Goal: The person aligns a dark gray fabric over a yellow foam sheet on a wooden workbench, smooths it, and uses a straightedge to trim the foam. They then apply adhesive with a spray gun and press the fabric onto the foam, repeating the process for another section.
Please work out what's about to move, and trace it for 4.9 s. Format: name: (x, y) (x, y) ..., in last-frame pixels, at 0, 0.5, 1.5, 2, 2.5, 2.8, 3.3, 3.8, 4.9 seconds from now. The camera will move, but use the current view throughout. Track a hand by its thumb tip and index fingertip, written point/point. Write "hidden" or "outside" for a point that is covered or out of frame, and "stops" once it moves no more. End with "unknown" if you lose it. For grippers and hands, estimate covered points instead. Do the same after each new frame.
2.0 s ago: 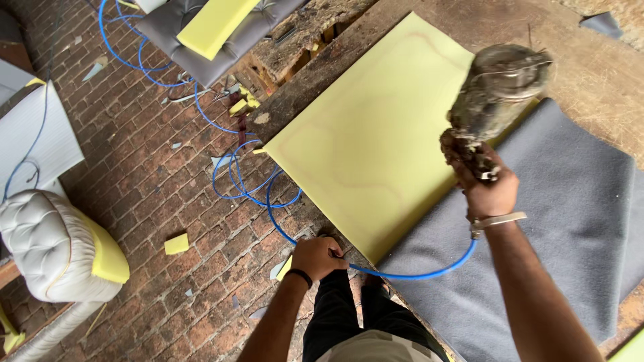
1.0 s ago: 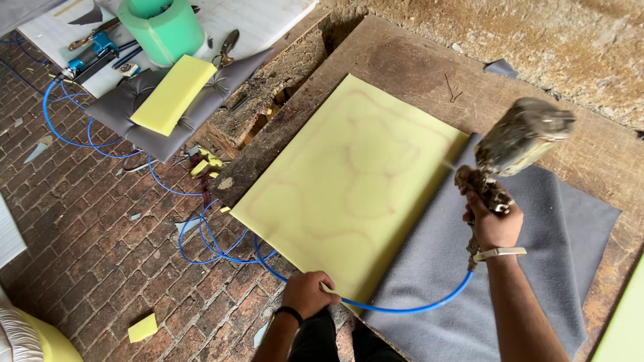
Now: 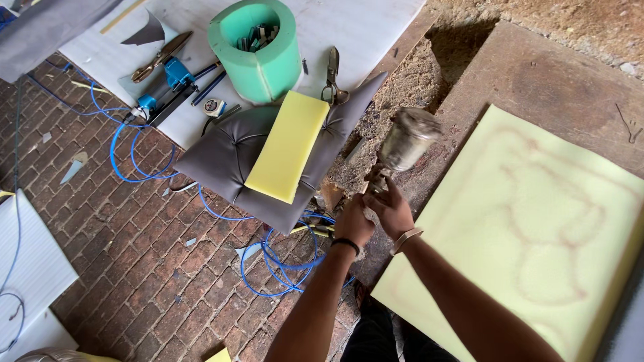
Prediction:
metal spray gun: (399, 153) (388, 148) (349, 137) stops
dark gray fabric sheet: (630, 327) (630, 327) (630, 327) (623, 295) (629, 311) (632, 316) outside outside outside
left hand: (368, 220)/(367, 200) (358, 199)/(351, 182) (514, 306)/(518, 295) outside outside outside outside outside outside
right hand: (371, 199)/(387, 180) (406, 232)/(405, 224) (607, 296)/(614, 286) outside outside outside outside outside outside

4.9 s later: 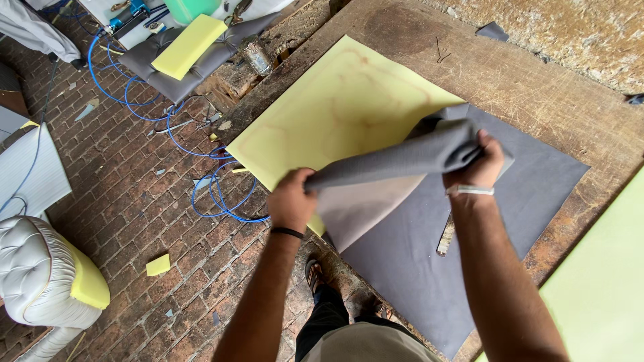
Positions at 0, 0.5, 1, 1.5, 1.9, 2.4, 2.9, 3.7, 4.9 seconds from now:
dark gray fabric sheet: (443, 211) (395, 183) (343, 162) (344, 157) (380, 158) (389, 161) (400, 188) (401, 196) (382, 158)
left hand: (310, 185)/(312, 171) (225, 135)/(225, 123) (221, 138)/(216, 140) (245, 157)/(243, 159) (305, 153)/(306, 139) (293, 129)/(283, 117) (347, 154)/(352, 163) (364, 108)/(367, 116) (339, 111)/(324, 111)
right hand: (481, 134)/(471, 130) (445, 60)/(436, 59) (345, 52)/(339, 59) (334, 56)/(328, 69) (328, 89)/(327, 100) (307, 117)/(308, 128) (296, 150)/(305, 152) (375, 138)/(392, 139) (398, 88)/(405, 82)

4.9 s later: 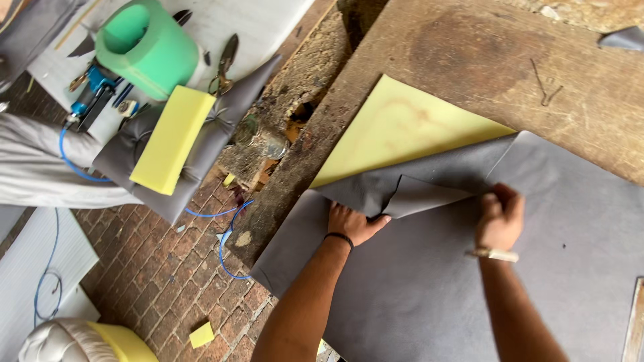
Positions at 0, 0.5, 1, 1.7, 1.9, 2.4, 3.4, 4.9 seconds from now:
dark gray fabric sheet: (453, 261) (485, 278) (479, 295) (479, 276) stops
steel ruler: (637, 322) (637, 322) (637, 322) (637, 322) (637, 322) (637, 322) (637, 322) outside
left hand: (389, 224)/(363, 211) (394, 234)/(378, 207) (390, 220)/(384, 187) (425, 139)/(442, 108) (425, 129)/(438, 95) (440, 143)/(440, 109) outside/(378, 349) outside
right hand: (483, 197)/(493, 185) (419, 223)/(437, 199) (432, 200)/(432, 189) (396, 172)/(419, 147) (438, 156)/(479, 137) (552, 186)/(607, 179) outside outside

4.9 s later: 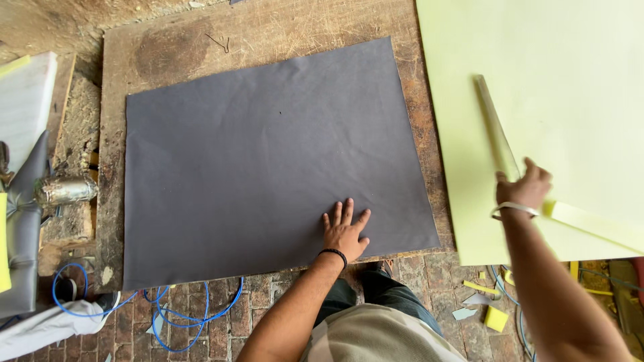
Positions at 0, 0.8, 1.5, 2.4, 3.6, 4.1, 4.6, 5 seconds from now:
metal spray gun: (68, 191) (68, 191) (68, 191) (68, 191) (95, 175) (294, 79) (347, 41) (482, 14)
dark gray fabric sheet: (277, 166) (295, 165) (261, 166) (214, 186) (215, 198) stops
steel ruler: (497, 131) (538, 116) stops
blue air hose: (191, 314) (191, 314) (191, 314) (191, 314) (191, 314) (248, 280) (276, 275) (305, 265)
left hand: (366, 240)/(367, 209) (317, 250)/(318, 242) (271, 218)/(272, 211) (131, 226)/(110, 229) (23, 186)/(12, 171) (244, 288)/(249, 284) (270, 282)/(272, 288) (297, 270)/(301, 270)
right hand: (496, 175)/(513, 163) (409, 183)/(434, 165) (291, 187)/(293, 173) (184, 247)/(187, 234) (98, 246)/(116, 205) (262, 132)/(273, 127) (322, 100)/(329, 100) (431, 74)/(439, 73)

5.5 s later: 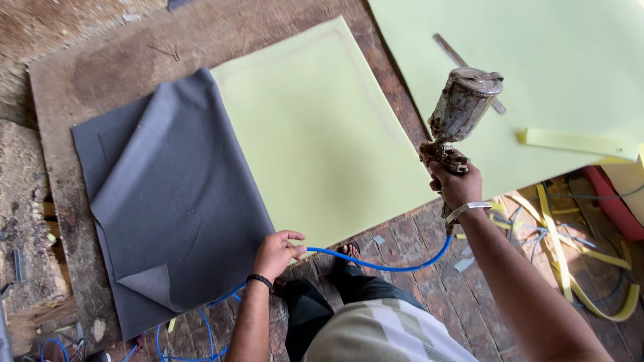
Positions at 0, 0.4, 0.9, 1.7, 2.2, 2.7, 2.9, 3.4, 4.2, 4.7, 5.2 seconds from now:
metal spray gun: (458, 119) (382, 180) (377, 90) (453, 106) (438, 124) (390, 99) (368, 160) (323, 152) (89, 233) (92, 237) (85, 239)
dark gray fabric sheet: (171, 201) (171, 201) (171, 201) (171, 201) (171, 201) (171, 201) (171, 201) (171, 201) (171, 201) (220, 195) (176, 215)
blue air hose: (312, 249) (315, 278) (292, 293) (315, 289) (315, 292) (303, 298) (314, 306) (254, 351) outside stops
left hand: (305, 250)/(304, 241) (306, 272)/(305, 257) (283, 295)/(279, 282) (308, 289)/(304, 275) (310, 292)/(305, 277) (295, 298)/(288, 282) (305, 305)/(301, 283) (255, 332)/(255, 314) (131, 293)/(121, 282) (135, 282)/(132, 274) (159, 275)/(145, 261)
right hand: (433, 165)/(435, 162) (386, 225)/(387, 222) (359, 153)/(369, 131) (424, 164)/(436, 147) (416, 181)/(426, 160) (374, 163)/(378, 141) (378, 208)/(377, 192) (325, 207)/(331, 183) (139, 301)/(144, 266) (219, 286)/(222, 272) (214, 288)/(208, 275)

